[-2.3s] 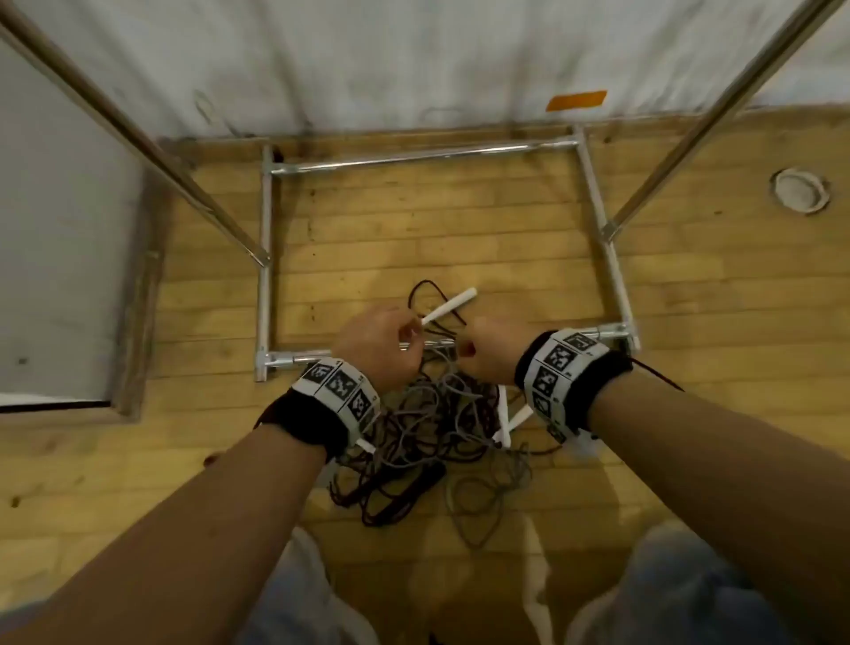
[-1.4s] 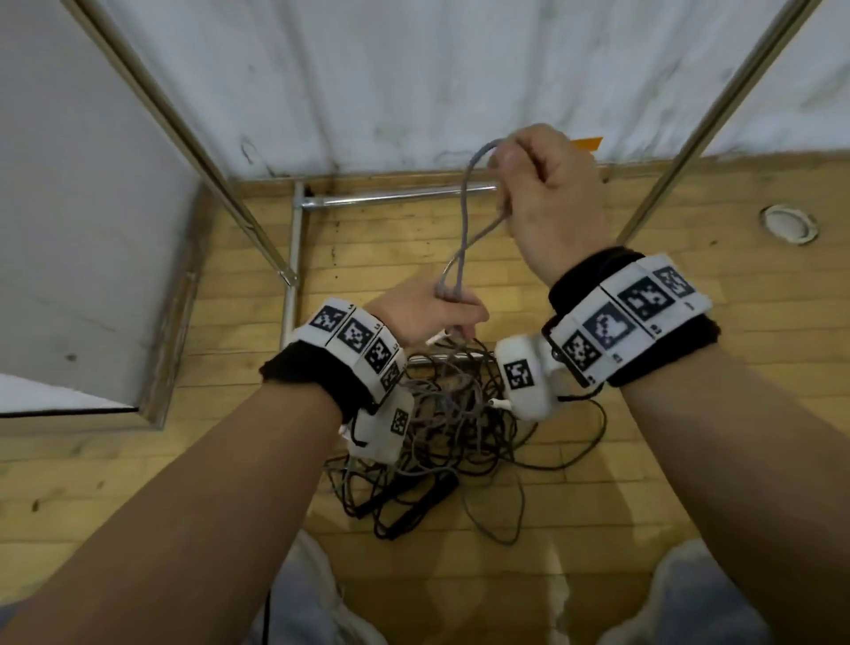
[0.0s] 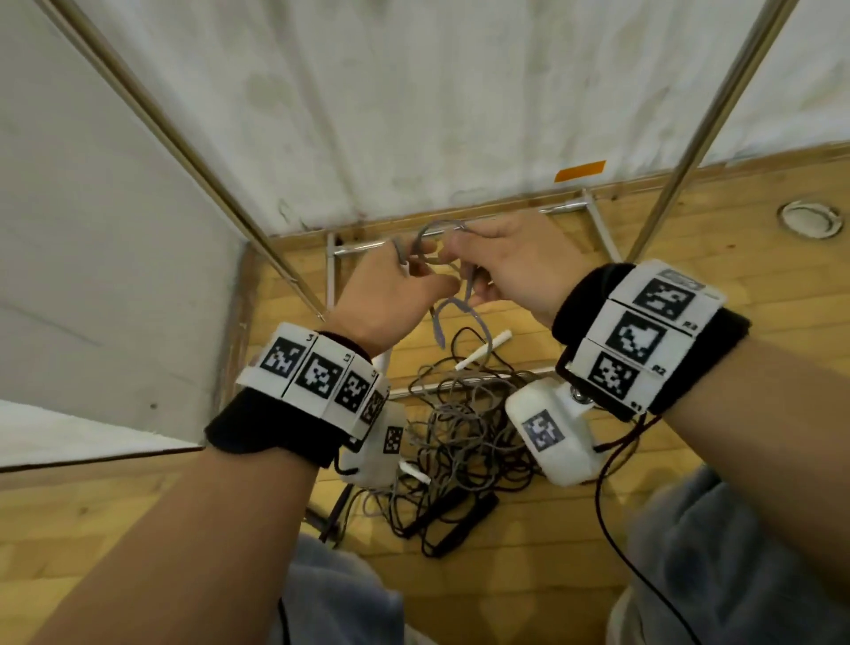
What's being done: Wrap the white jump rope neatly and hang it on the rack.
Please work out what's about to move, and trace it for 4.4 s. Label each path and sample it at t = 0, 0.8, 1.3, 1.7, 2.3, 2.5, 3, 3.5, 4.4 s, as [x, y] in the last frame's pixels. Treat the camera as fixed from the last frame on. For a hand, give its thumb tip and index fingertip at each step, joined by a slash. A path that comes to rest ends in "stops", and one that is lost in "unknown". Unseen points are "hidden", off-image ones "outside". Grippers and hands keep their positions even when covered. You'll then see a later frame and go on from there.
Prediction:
white-handled jump rope with gray cord: [432, 263] [416, 252] [442, 218] [460, 264] [401, 295] [363, 280] [433, 301] [441, 299] [485, 295]
left hand: [453, 277]/[445, 253] [407, 181]/[421, 209] [427, 190]/[428, 235] [468, 261]/[473, 295] [379, 171]/[407, 194] [312, 158]/[348, 190] [488, 267]/[479, 302] [444, 211]/[470, 262] [506, 290]/[513, 295]
right hand: [441, 233]/[438, 260] [460, 303]/[471, 328] [527, 147]/[512, 186] [569, 84]/[548, 115] [414, 335]/[405, 334] [433, 346]/[451, 369] [508, 152]/[501, 184] [478, 264]/[453, 251] [541, 150]/[523, 173]

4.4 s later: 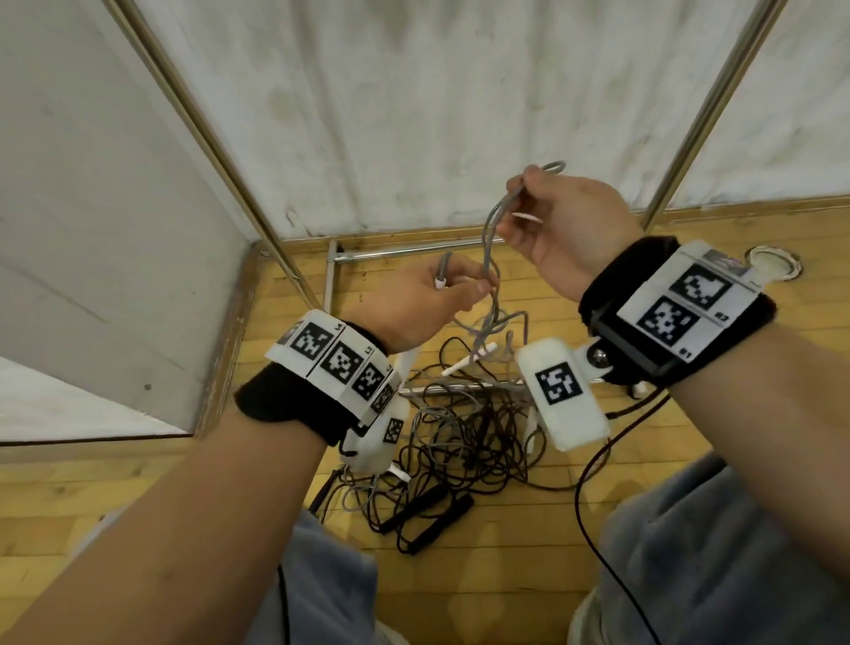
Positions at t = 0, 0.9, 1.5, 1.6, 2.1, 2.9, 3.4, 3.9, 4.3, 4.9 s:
white-handled jump rope with gray cord: [471, 286] [363, 286] [465, 285] [475, 287] [456, 285] [468, 276] [423, 296] [452, 318] [449, 305] [419, 313]
left hand: [490, 283]/[496, 288] [318, 164]/[316, 193] [503, 277]/[498, 277] [507, 273]/[507, 284] [469, 260]/[466, 288] [492, 286]/[491, 296] [442, 217]/[452, 247] [483, 308]/[484, 326] [483, 316]/[466, 330] [442, 316]/[449, 312]
right hand: [525, 168]/[509, 184] [465, 339]/[495, 360] [486, 174]/[486, 223] [485, 152]/[486, 206] [531, 162]/[541, 146] [502, 158]/[492, 177] [452, 319]/[453, 336] [485, 236]/[476, 251] [491, 243]/[531, 298] [433, 272]/[458, 309]

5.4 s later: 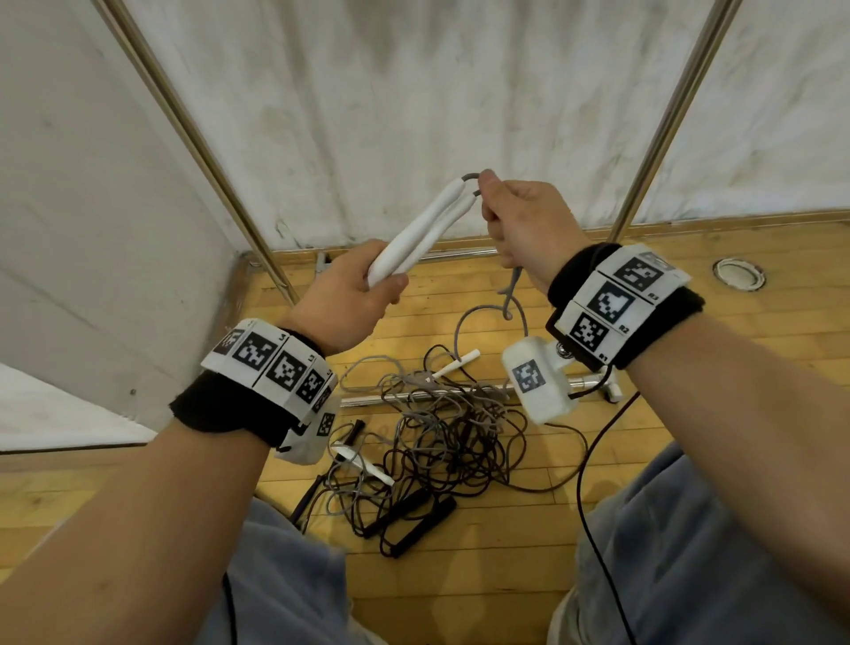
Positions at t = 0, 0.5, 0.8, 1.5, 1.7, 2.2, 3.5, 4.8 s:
white-handled jump rope with gray cord: [425, 233] [373, 186] [347, 180] [272, 184] [233, 172] [403, 260] [375, 242] [442, 276]
left hand: [406, 274]/[407, 262] [385, 207]/[392, 216] [370, 216]/[369, 219] [306, 202]/[311, 204] [264, 196]/[266, 204] [417, 286]/[374, 310] [364, 282]/[348, 254] [412, 314]/[407, 297]
right hand: [482, 170]/[490, 218] [423, 253]/[424, 277] [433, 238]/[431, 264] [378, 324]/[393, 340] [392, 308]/[426, 327] [448, 216]/[460, 242] [391, 296]/[416, 322] [458, 223]/[485, 248]

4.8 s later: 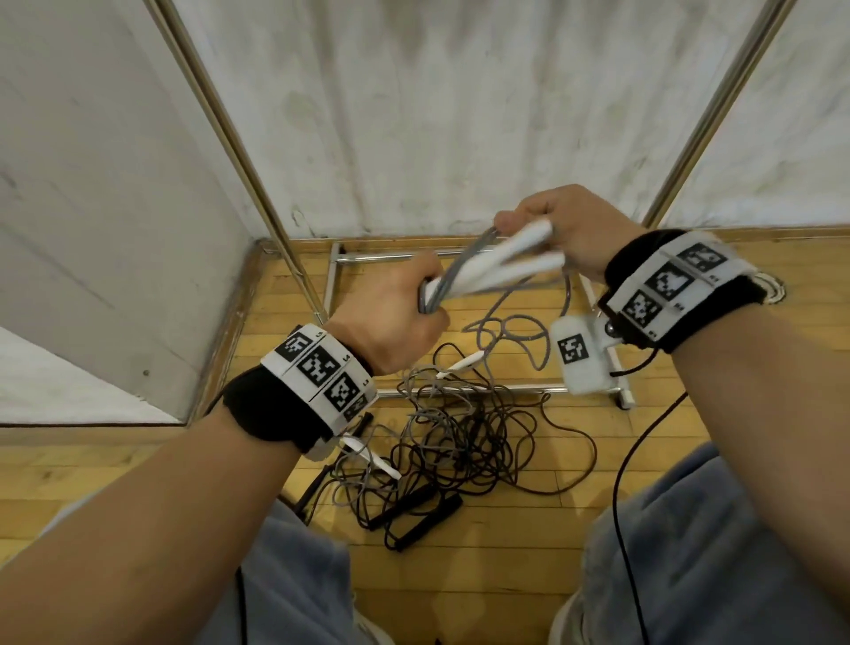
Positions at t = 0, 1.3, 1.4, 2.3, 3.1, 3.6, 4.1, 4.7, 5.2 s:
white-handled jump rope with gray cord: [471, 273] [435, 267] [429, 274] [454, 242] [432, 204] [411, 272] [449, 313] [461, 306] [464, 326]
left hand: [438, 310]/[434, 293] [413, 289]/[399, 279] [413, 290]/[394, 284] [441, 276]/[417, 256] [435, 241]/[403, 233] [385, 282]/[385, 267] [442, 324]/[416, 325] [448, 317]/[433, 317] [445, 339]/[433, 343]
right hand: [491, 219]/[517, 247] [407, 291]/[436, 321] [425, 278]/[449, 310] [441, 264]/[472, 299] [434, 297]/[428, 314] [427, 306]/[456, 324] [450, 281]/[482, 294] [477, 268]/[498, 294] [482, 284]/[542, 296]

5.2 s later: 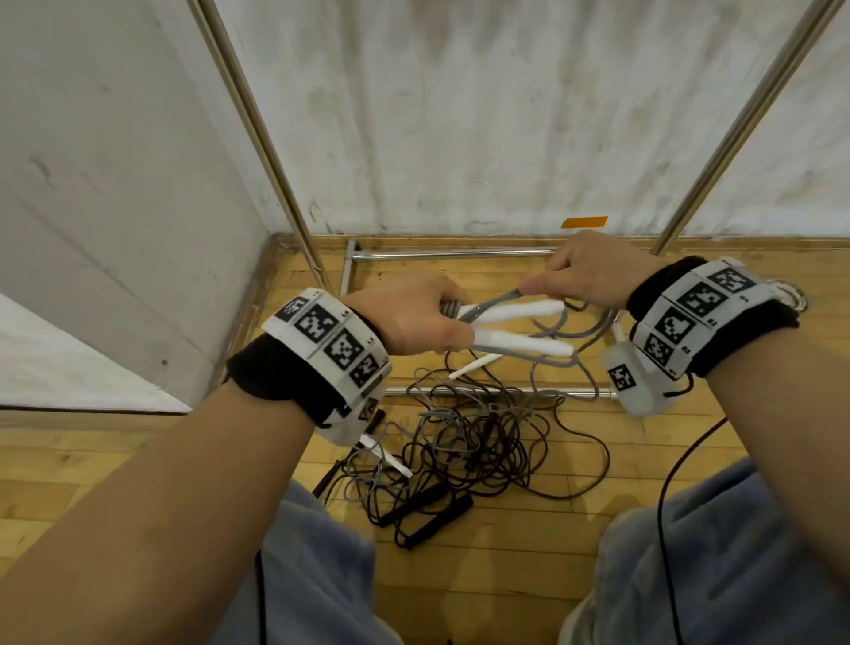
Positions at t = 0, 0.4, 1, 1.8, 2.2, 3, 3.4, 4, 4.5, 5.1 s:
white-handled jump rope with gray cord: [491, 326] [466, 218] [471, 194] [446, 278] [481, 323] [427, 186] [381, 180] [336, 185] [458, 314] [499, 338]
left hand: [473, 338]/[460, 342] [453, 240]/[450, 222] [466, 204]/[449, 219] [422, 291]/[422, 274] [486, 336]/[446, 328] [420, 194]/[412, 209] [374, 185]/[372, 190] [329, 190]/[321, 206] [440, 323]/[431, 313] [508, 348]/[480, 348]
right hand: [511, 285]/[570, 299] [461, 255]/[464, 313] [446, 278]/[460, 303] [488, 315]/[503, 327] [512, 272]/[509, 266] [449, 316]/[447, 324] [459, 304]/[456, 304] [473, 289]/[485, 324] [507, 202]/[515, 234] [525, 214]/[544, 247]

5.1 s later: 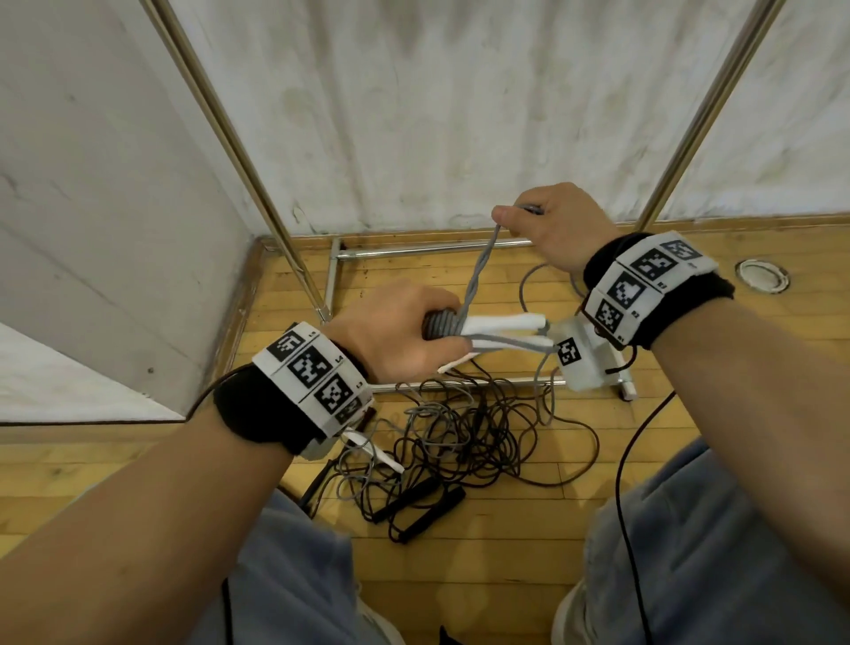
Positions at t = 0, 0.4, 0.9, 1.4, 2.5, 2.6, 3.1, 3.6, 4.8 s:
white-handled jump rope with gray cord: [471, 328] [411, 200] [348, 169] [394, 208] [446, 287] [453, 300] [481, 279] [401, 176] [477, 262]
left hand: [478, 338]/[451, 339] [404, 210]/[402, 225] [345, 166]/[351, 180] [392, 204]/[389, 229] [445, 306]/[433, 288] [462, 322]/[447, 305] [485, 301]/[474, 301] [409, 184]/[393, 194] [489, 279]/[472, 273]
right hand: [492, 204]/[514, 237] [441, 256]/[477, 302] [433, 250]/[464, 311] [417, 295]/[448, 237] [446, 245]/[471, 266] [446, 246]/[468, 264] [465, 231]/[500, 270] [429, 244]/[453, 276] [490, 251]/[486, 264]

